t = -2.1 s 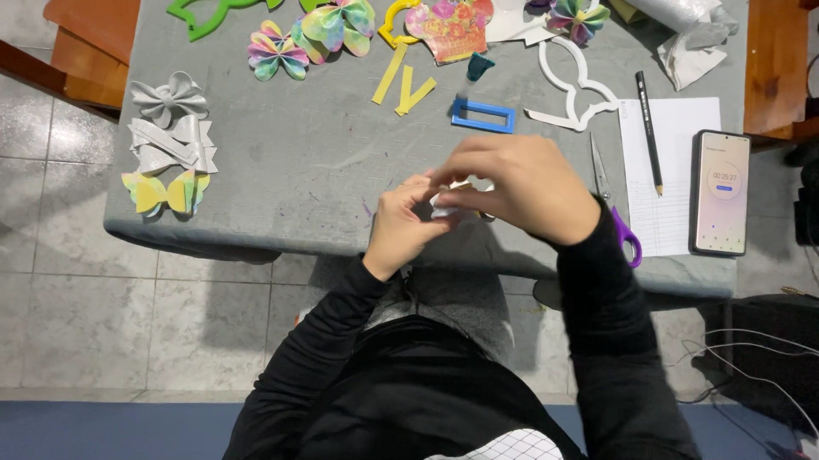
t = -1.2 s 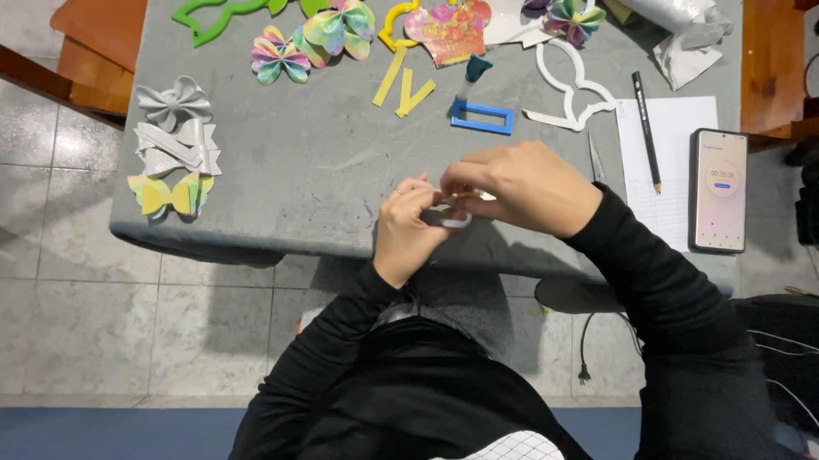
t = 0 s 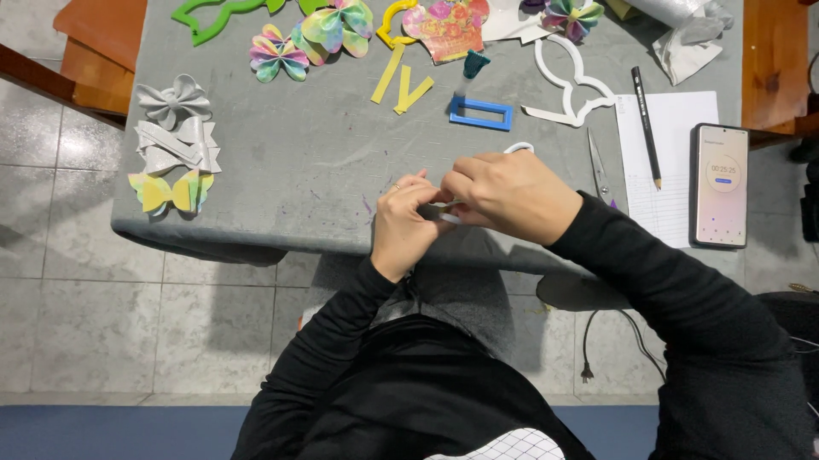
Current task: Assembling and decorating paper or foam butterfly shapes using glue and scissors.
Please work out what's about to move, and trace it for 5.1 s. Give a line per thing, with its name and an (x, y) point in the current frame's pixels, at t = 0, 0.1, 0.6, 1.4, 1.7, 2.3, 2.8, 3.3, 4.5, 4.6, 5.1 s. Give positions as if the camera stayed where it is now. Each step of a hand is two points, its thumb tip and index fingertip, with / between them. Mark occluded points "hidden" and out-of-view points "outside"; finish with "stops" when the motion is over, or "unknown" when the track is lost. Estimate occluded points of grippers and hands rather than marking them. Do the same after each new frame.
yellow butterfly bow with white hair tie: (439, 211) (439, 210) (435, 185) (425, 179) (429, 179) (420, 185) (420, 187) (417, 191) stops
left hand: (462, 209)/(451, 202) (461, 209)/(449, 203) (461, 194)/(451, 182) (447, 180)/(446, 170) (447, 174)/(448, 169) (435, 186)/(438, 184) (437, 188)/(438, 184) (434, 191)/(436, 187) (430, 196)/(429, 187) stops
right hand: (462, 207)/(466, 192) (456, 203)/(465, 187) (486, 193)/(499, 161) (448, 223)/(490, 173) (523, 188)/(543, 181) (480, 219)/(497, 188) (486, 221)/(506, 189) (520, 192)/(532, 188) (522, 197)/(531, 191) (520, 197)/(529, 193) (518, 198)/(524, 196)

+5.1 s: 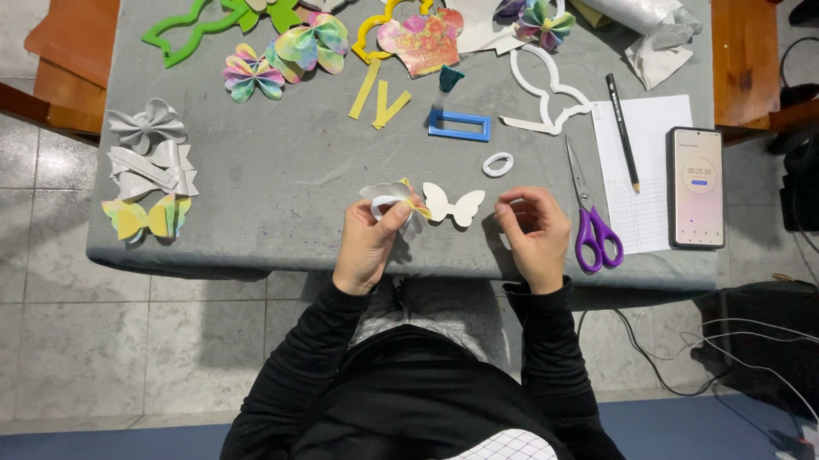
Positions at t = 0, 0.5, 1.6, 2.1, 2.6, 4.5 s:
yellow butterfly bow with white hair tie: (394, 201) (393, 203) (392, 198) (392, 196) (400, 204) (383, 221)
pink and orange patterned sheet scrap: (421, 41) (421, 41) (421, 41) (421, 41) (412, 40) (196, 4)
left hand: (409, 204)/(407, 193) (408, 205)/(407, 195) (406, 202)/(405, 195) (406, 200)/(404, 193) (416, 208)/(424, 204) (403, 226)/(405, 219)

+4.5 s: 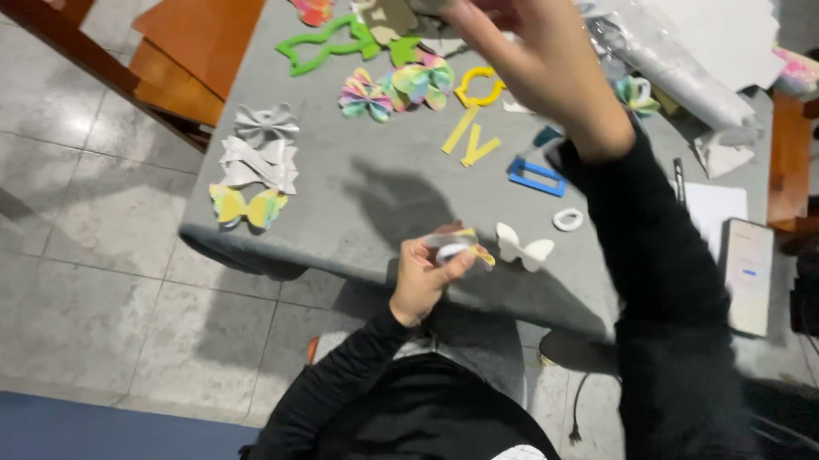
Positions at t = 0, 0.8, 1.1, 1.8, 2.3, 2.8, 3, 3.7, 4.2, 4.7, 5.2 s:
yellow butterfly bow with white hair tie: (457, 247) (513, 245) stops
left hand: (477, 255)/(477, 248) (533, 249)/(527, 239) (531, 252)/(525, 246) (534, 251)/(527, 241) (534, 253)/(526, 245) stops

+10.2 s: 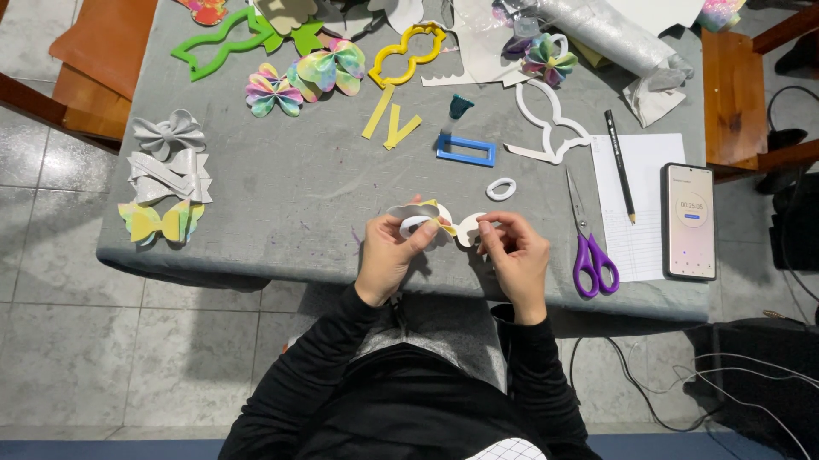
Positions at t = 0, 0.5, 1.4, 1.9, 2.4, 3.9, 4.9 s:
yellow butterfly bow with white hair tie: (421, 217) (422, 217) (422, 217) (422, 219) (422, 220) (428, 228) (432, 234)
left hand: (444, 226)/(439, 219) (446, 226)/(440, 219) (445, 226)/(440, 221) (445, 227)/(441, 222) (446, 226)/(441, 222) (453, 229)/(450, 222) (452, 245)/(451, 232)
right hand: (479, 222)/(479, 218) (479, 221)/(478, 219) (477, 222)/(476, 219) (478, 222)/(477, 220) (477, 222)/(476, 218) (442, 252)/(457, 245) (454, 249)/(467, 244)

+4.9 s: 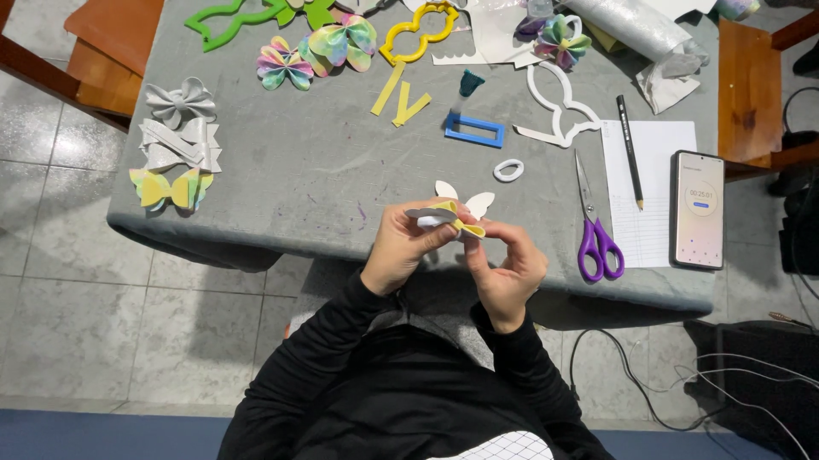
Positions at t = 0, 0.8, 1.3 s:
right hand: (467, 235)/(480, 230) (456, 240)/(472, 238) (448, 237)/(470, 234)

